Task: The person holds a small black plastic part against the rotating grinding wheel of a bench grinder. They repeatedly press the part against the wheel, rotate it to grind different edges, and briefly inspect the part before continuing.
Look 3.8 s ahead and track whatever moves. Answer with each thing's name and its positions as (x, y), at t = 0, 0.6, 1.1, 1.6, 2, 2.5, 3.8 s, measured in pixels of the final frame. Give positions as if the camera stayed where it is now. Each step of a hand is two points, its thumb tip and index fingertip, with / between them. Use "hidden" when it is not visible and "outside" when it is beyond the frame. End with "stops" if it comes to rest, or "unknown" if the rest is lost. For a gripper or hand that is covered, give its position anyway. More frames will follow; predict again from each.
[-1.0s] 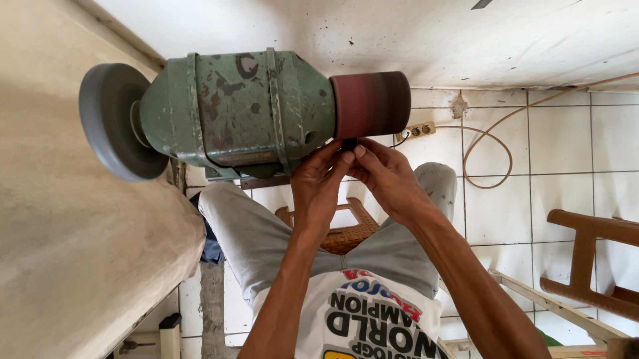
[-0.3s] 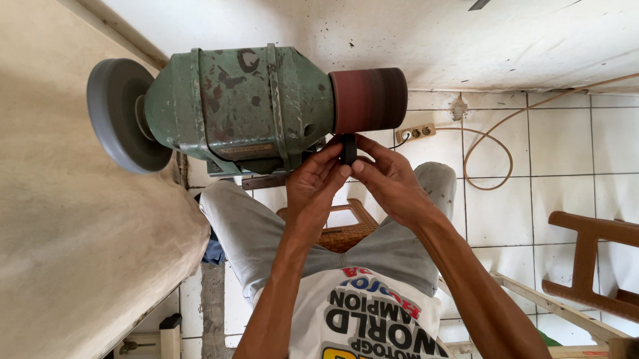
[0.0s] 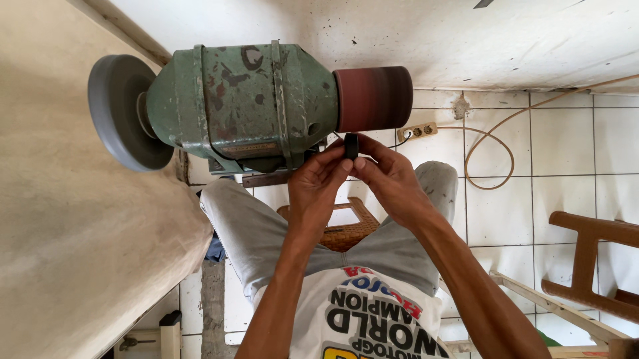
left hand: (351, 168)/(346, 153) (353, 153)/(347, 142) (351, 167)/(346, 154) (353, 165)/(349, 155) (350, 150)/(348, 142) (349, 164)/(348, 153) (350, 162)/(348, 151)
right hand: (357, 164)/(353, 140) (355, 148)/(347, 134) (354, 165)/(350, 136) (355, 156)/(349, 140) (353, 143)/(344, 133) (352, 160)/(349, 135) (353, 160)/(352, 138)

